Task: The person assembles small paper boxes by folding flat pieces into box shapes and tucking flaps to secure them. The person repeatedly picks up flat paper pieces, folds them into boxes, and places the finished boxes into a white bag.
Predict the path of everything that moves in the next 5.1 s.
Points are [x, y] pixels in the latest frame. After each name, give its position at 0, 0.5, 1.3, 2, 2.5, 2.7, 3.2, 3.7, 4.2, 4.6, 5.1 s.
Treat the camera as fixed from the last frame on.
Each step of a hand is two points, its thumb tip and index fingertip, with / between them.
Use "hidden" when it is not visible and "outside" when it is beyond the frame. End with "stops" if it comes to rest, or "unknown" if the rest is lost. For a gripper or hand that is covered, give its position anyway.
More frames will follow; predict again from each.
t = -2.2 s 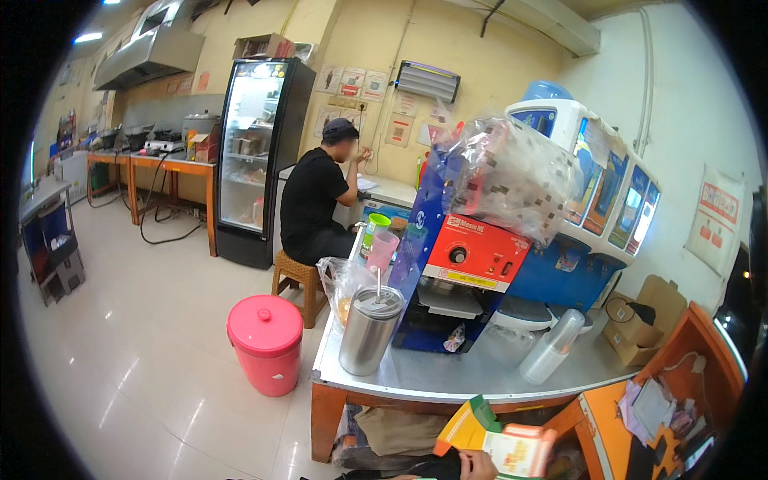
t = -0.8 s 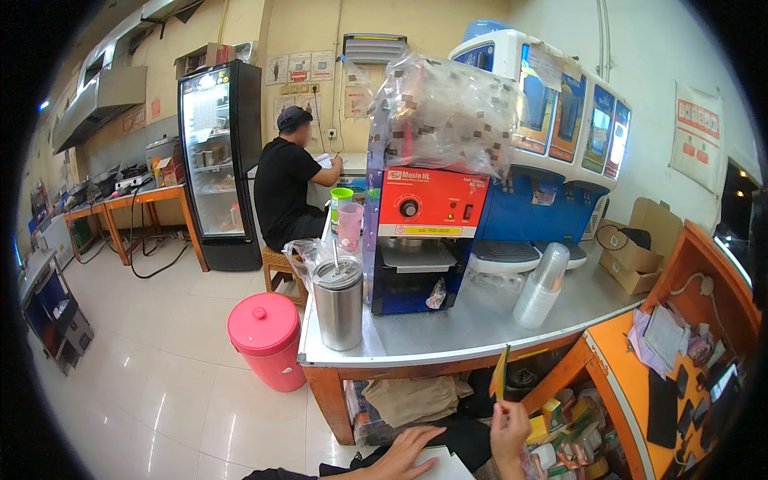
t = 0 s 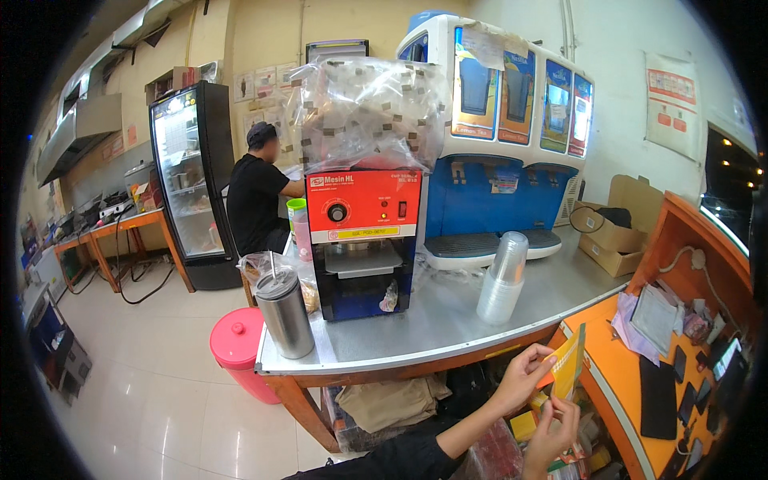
yellow, green and orange paper box: [564, 366] [523, 398] [528, 402] [552, 404] [536, 396] [526, 399] [533, 401] [529, 395] [548, 398] [599, 365] [523, 351]
left hand: [555, 360]/[555, 355] [545, 379]/[547, 371] [555, 396]/[558, 393] [541, 369]/[546, 367] [540, 369]/[532, 346] [531, 374]/[525, 371] [542, 392]/[537, 392] [540, 392]/[534, 392] [527, 380]/[525, 374] [556, 426]/[565, 410] [532, 378]/[532, 367]
right hand: [550, 404]/[554, 402] [563, 396]/[560, 401] [561, 403]/[564, 400] [613, 395]/[616, 389] [554, 405]/[559, 397] [534, 409]/[542, 402] [539, 411]/[544, 409] [536, 409]/[541, 405] [562, 405]/[573, 406] [588, 402]/[592, 396] [536, 414]/[542, 400]

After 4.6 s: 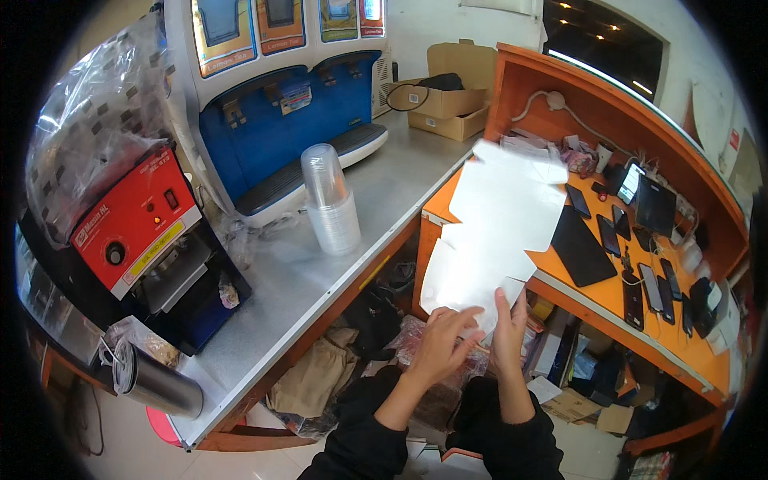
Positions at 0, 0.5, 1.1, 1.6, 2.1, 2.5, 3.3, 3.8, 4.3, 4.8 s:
yellow, green and orange paper box: [492, 246] [392, 272] [399, 316] [392, 311] [445, 273] [433, 274] [434, 272] [453, 282] [446, 323] [449, 314]
left hand: [480, 331]/[480, 309] [420, 297]/[414, 281] [448, 318]/[430, 287] [439, 306]/[423, 289] [412, 294]/[422, 277] [411, 288]/[412, 277] [411, 292]/[416, 279] [429, 313]/[422, 296] [436, 297]/[433, 292] [420, 300]/[416, 308]
right hand: [500, 289]/[501, 279] [449, 329]/[447, 315] [475, 305]/[480, 302] [441, 320]/[444, 294] [504, 282]/[493, 276] [496, 293]/[494, 291] [475, 315]/[481, 315] [512, 286]/[501, 274] [462, 308]/[464, 299] [441, 331]/[443, 327]

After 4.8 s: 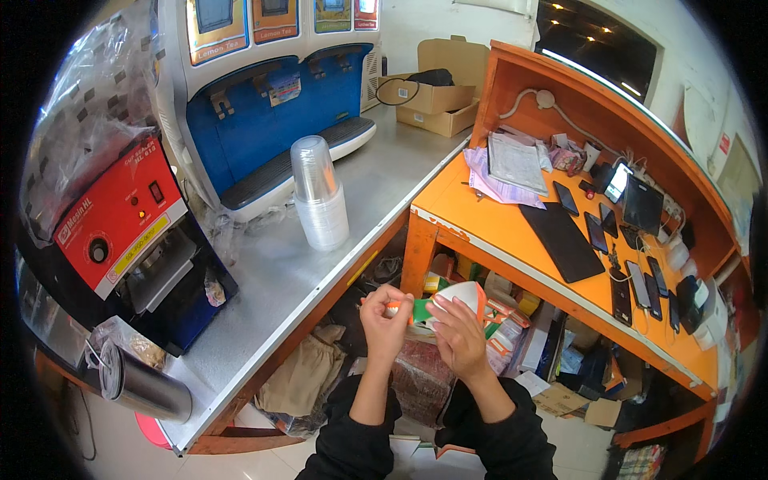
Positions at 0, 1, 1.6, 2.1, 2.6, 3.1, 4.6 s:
yellow, green and orange paper box: [442, 310] [422, 343] [416, 314] [419, 273] [422, 321] [421, 320] hidden
left hand: [411, 295]/[407, 304] [411, 299]/[403, 317] [383, 281]/[402, 282] [416, 292]/[415, 283] [447, 308]/[445, 301] [439, 308]/[439, 302] [434, 312]/[430, 305]
right hand: [433, 327]/[435, 323] [434, 322]/[430, 327] [406, 336]/[411, 316] [436, 311]/[444, 300] [463, 298]/[460, 303] [450, 309]/[452, 300] [434, 338]/[435, 331]

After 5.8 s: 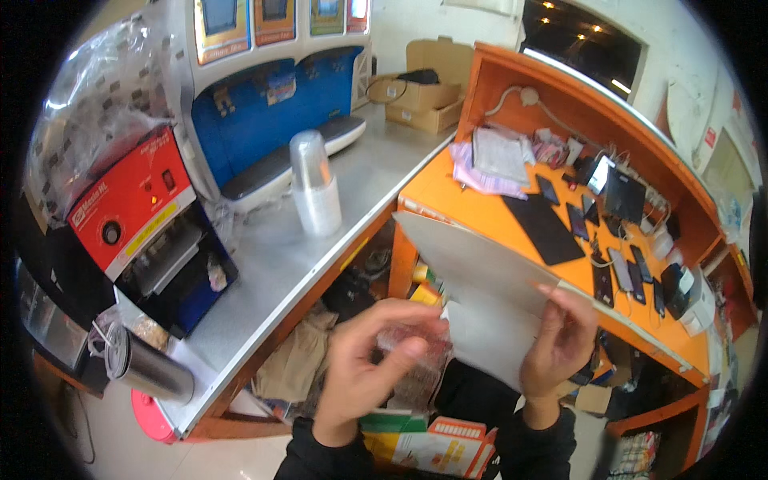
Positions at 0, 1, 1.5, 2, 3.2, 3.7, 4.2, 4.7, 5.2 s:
yellow, green and orange paper box: [486, 294] [400, 246] [376, 235] [451, 258] [379, 294] [430, 183] [384, 254] [368, 267] [439, 243]
left hand: [426, 344]/[424, 303] [421, 272]/[416, 260] [402, 269]/[394, 257] [381, 272]/[382, 266] [420, 306]/[400, 296] [408, 300]/[397, 279] [416, 296]/[407, 279] [415, 298]/[405, 286] [419, 304]/[413, 295]
right hand: [532, 309]/[536, 303] [438, 260]/[445, 252] [404, 287]/[402, 260] [509, 241]/[506, 226] [416, 302]/[422, 279] [452, 364]/[467, 270] [422, 370]/[414, 365] [425, 413]/[409, 410] [469, 378]/[490, 351]

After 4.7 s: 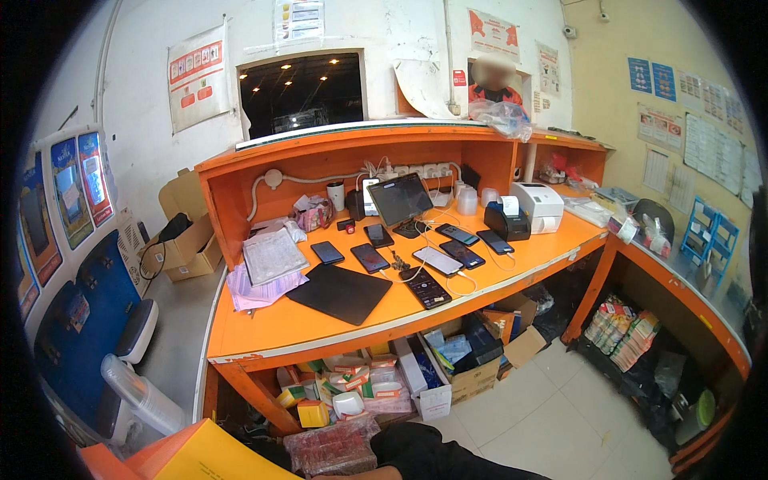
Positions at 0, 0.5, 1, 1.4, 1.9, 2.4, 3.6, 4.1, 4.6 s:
yellow, green and orange paper box: [192, 458] [231, 401] [429, 414] [438, 420] [495, 386] [586, 339] [592, 312] [562, 317] [558, 316]
stack of flat paper box blanks: outside outside [489, 476] [501, 449] [558, 417] [591, 361] [625, 324] [605, 319] [596, 306]
clear plastic bag with boxed order and receipt: [654, 238] [654, 238] [654, 238] [654, 238] [654, 238] [654, 238] [656, 232] [660, 223] [632, 162]
left hand: [258, 450]/[245, 444] [258, 456]/[252, 450] [425, 444]/[416, 441] [431, 438]/[422, 435] [495, 399]/[482, 401] [583, 356]/[577, 358] [600, 322]/[594, 327] [578, 326]/[573, 333] [573, 320]/[570, 327]
right hand: outside [359, 474]/[352, 445] outside/[416, 472] [447, 447]/[444, 447] [510, 401]/[504, 411] [585, 358]/[582, 370] [658, 241]/[659, 232] [665, 214]/[664, 216] [638, 144]/[635, 146]

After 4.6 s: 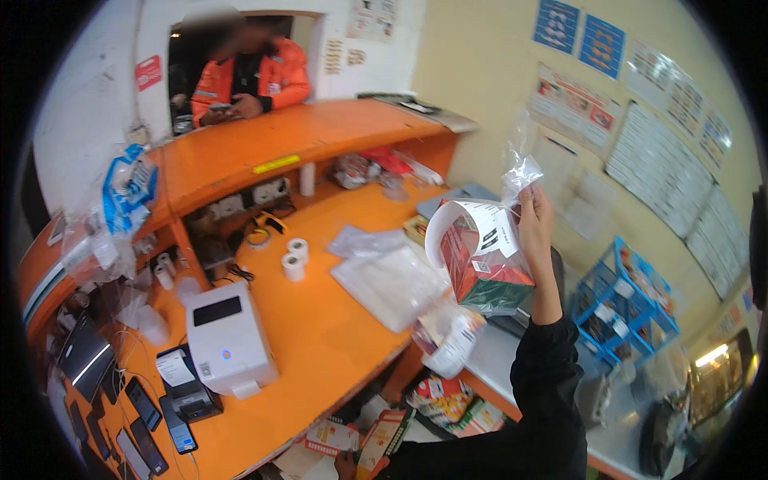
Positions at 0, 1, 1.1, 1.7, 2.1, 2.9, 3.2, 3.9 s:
yellow, green and orange paper box: [332, 437] outside outside outside hidden hidden hidden hidden
stack of flat paper box blanks: [383, 442] [355, 451] [352, 461] outside hidden hidden hidden hidden
clear plastic bag with boxed order and receipt: [484, 254] [257, 129] [257, 129] hidden hidden hidden hidden hidden
left hand: [353, 445]/[353, 449] outside outside outside unknown
right hand: [525, 185]/[513, 183] [254, 280]/[246, 273] [275, 411]/[269, 413] outside outside outside outside outside/[162, 478]

